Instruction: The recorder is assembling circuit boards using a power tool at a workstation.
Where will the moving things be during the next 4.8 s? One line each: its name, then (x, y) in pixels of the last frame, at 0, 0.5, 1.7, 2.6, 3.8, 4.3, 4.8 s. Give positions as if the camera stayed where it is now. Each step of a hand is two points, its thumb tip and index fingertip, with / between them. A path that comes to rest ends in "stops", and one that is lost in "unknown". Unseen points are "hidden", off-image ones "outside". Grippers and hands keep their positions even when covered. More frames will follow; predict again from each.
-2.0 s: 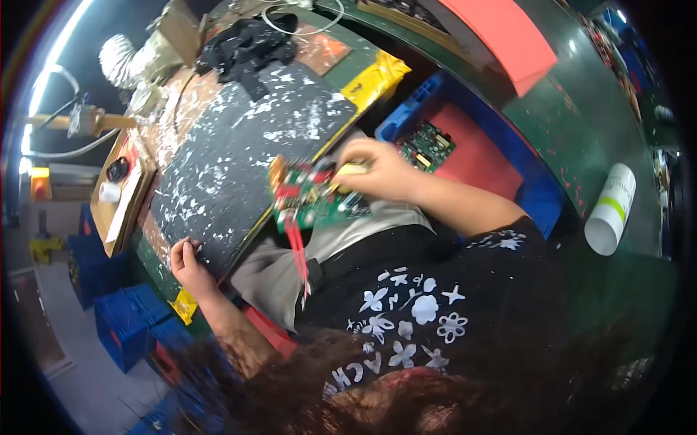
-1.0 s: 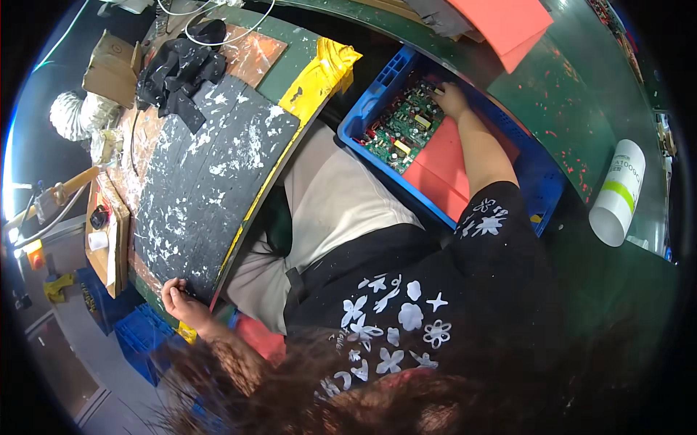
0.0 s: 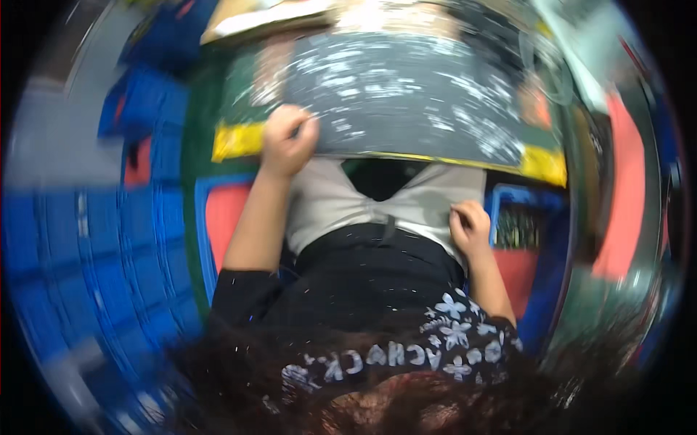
red foam sheet: (225, 221) (225, 221) (194, 220) (490, 146) (643, 193) hidden hidden
left hand: (308, 124)/(305, 126) (259, 279)/(258, 284) (185, 230)/(174, 220) (343, 246)/(351, 231) (362, 229)/(367, 220) (271, 237)/(268, 235) (275, 205)/(249, 197)
right hand: (457, 212)/(455, 207) (385, 166)/(376, 163) (367, 164)/(358, 149) (592, 219)/(595, 208) (562, 214)/(568, 201) (389, 174)/(377, 158) (384, 152)/(372, 137)

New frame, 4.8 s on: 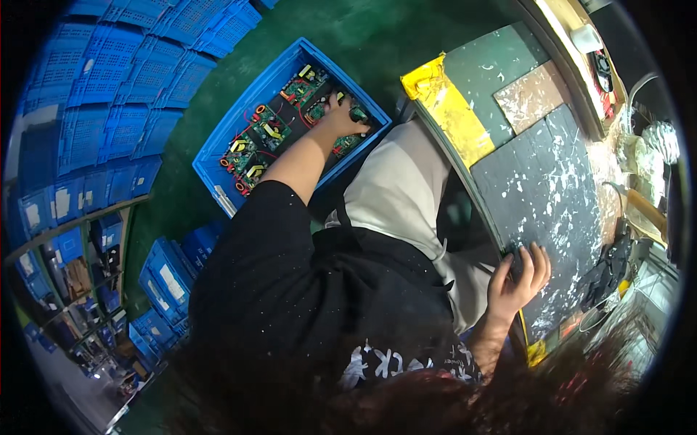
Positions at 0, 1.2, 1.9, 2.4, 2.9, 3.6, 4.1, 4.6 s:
green circuit board with red wires: (346, 141) (337, 133) (340, 126) (347, 126) (310, 122) (306, 157) (394, 278) (523, 266)
green circuit board with red wires: (321, 109) (321, 109) (321, 109) (324, 111) (323, 103) (358, 116) (449, 236) (559, 343)
left hand: (363, 129)/(347, 96) (366, 127)/(355, 102) (364, 116)/(344, 94) (360, 114)/(338, 91) (319, 96)/(314, 87) (326, 124)/(336, 97) (394, 231)/(426, 201) (539, 198)/(550, 180)
right hand: (517, 258)/(526, 248) (512, 256)/(518, 250) (513, 257)/(517, 250) (512, 257)/(517, 250) (513, 257)/(518, 249) (481, 254)/(493, 241) (435, 229)/(435, 201) (558, 336)/(559, 320)

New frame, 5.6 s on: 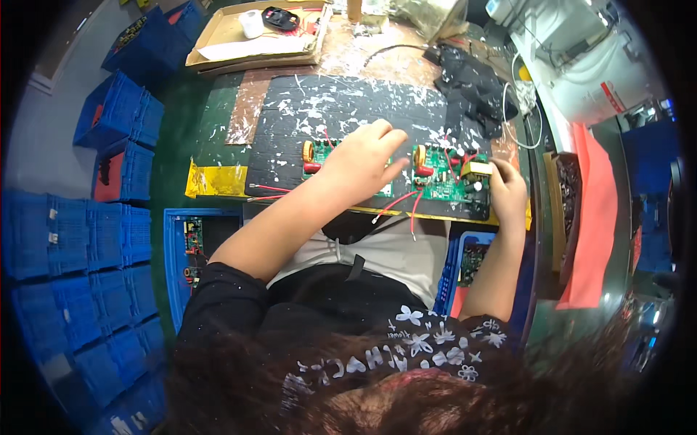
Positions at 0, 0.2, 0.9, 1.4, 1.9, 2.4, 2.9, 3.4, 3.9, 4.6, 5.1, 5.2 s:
pneumatic glue dispenser gun: (355, 10) (355, 10) outside (393, 75) (397, 81) (387, 82) (381, 83) (382, 83) (372, 84) (389, 91) (393, 100) (391, 101)
left hand: (401, 161)/(403, 141) (337, 162)/(330, 134) (309, 175)/(298, 138) (321, 171)/(316, 145) (332, 174)/(321, 151) (332, 175)/(320, 154) (329, 175)/(319, 154) (326, 177)/(318, 152) (320, 173)/(310, 144) (309, 170)/(301, 167) (302, 175)/(290, 189) (302, 176)/(292, 189)
right hand: (491, 166)/(491, 161) (516, 166)/(517, 158) (342, 30)/(347, 11) (346, 108)/(332, 75) (353, 112)/(345, 69) (346, 106)/(338, 71) (340, 106)/(333, 80) (339, 107)/(333, 79) (330, 111)/(324, 80) (340, 115)/(334, 81) (344, 123)/(336, 96) (342, 126)/(332, 99)

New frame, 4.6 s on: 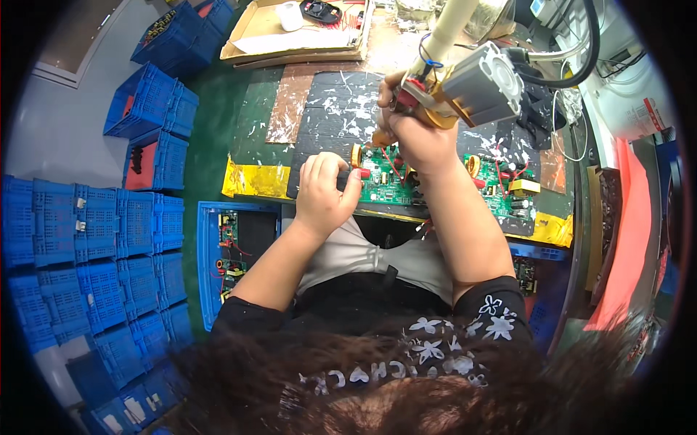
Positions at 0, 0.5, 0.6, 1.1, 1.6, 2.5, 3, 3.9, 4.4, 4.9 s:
pneumatic glue dispenser gun: (444, 96) (453, 108) (452, 109) (456, 106) (464, 122) (455, 143) (450, 126) (408, 111) (384, 106) (397, 130)
left hand: (353, 173)/(345, 170) (346, 178)/(334, 193) (346, 179)/(335, 193) (349, 179)/(336, 194) (361, 165)/(348, 179) (342, 161)/(331, 181) (337, 167)/(329, 160) stops
right hand: (391, 118)/(384, 81) (397, 129)/(389, 99) (394, 132)/(384, 102) (399, 132)/(391, 92) (409, 147)/(401, 102) (401, 172)/(393, 120) (382, 150)/(385, 88) (349, 139)/(355, 64) (330, 147)/(329, 77) (338, 160)/(338, 105)

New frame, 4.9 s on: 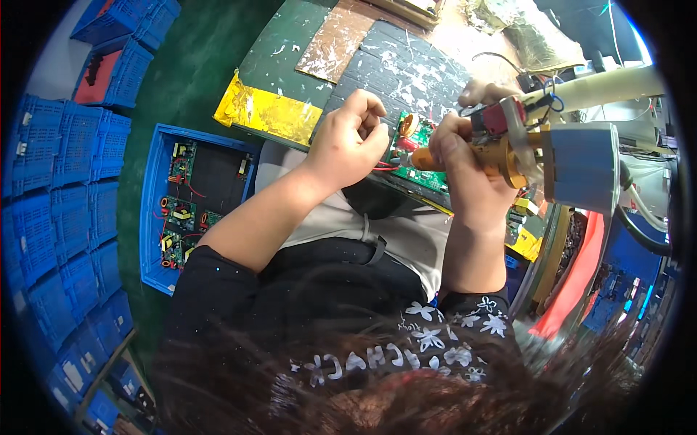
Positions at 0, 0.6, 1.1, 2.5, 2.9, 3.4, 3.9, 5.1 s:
pneumatic glue dispenser gun: (531, 150) (554, 167) (541, 165) (551, 143) (545, 113) (567, 142) (553, 133) (570, 120)
right hand: (441, 138)/(476, 86) (481, 145)/(523, 98) (479, 151)/(521, 106) (494, 122)/(531, 88) (492, 113)/(515, 73) (512, 126)/(538, 87) (501, 124)/(528, 90) (516, 125)/(536, 79)

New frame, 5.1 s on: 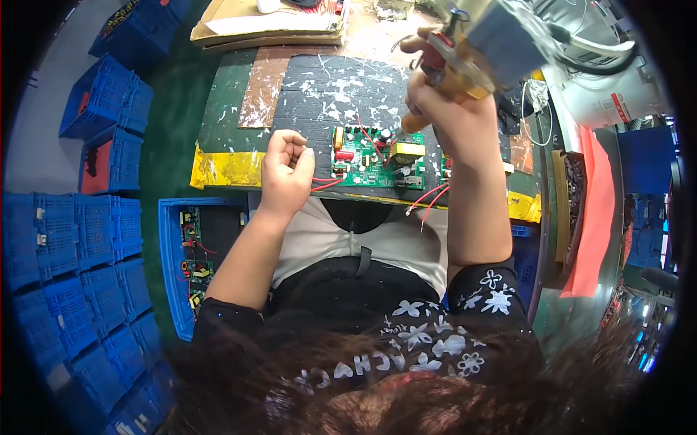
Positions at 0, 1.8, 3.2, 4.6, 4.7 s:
green circuit board with red wires: (379, 158) (379, 158) (379, 158) (452, 202) (470, 210)
pneumatic glue dispenser gun: (470, 57) (478, 97) (507, 140) outside outside
left hand: (309, 152)/(303, 144) (310, 151)/(305, 143) (309, 149)/(304, 142) (263, 137)/(263, 122) (293, 128)/(284, 114)
right hand: (413, 94)/(414, 39) (413, 110)/(428, 57) (447, 142)/(455, 99) (478, 224)/(491, 218) (492, 234)/(504, 229)

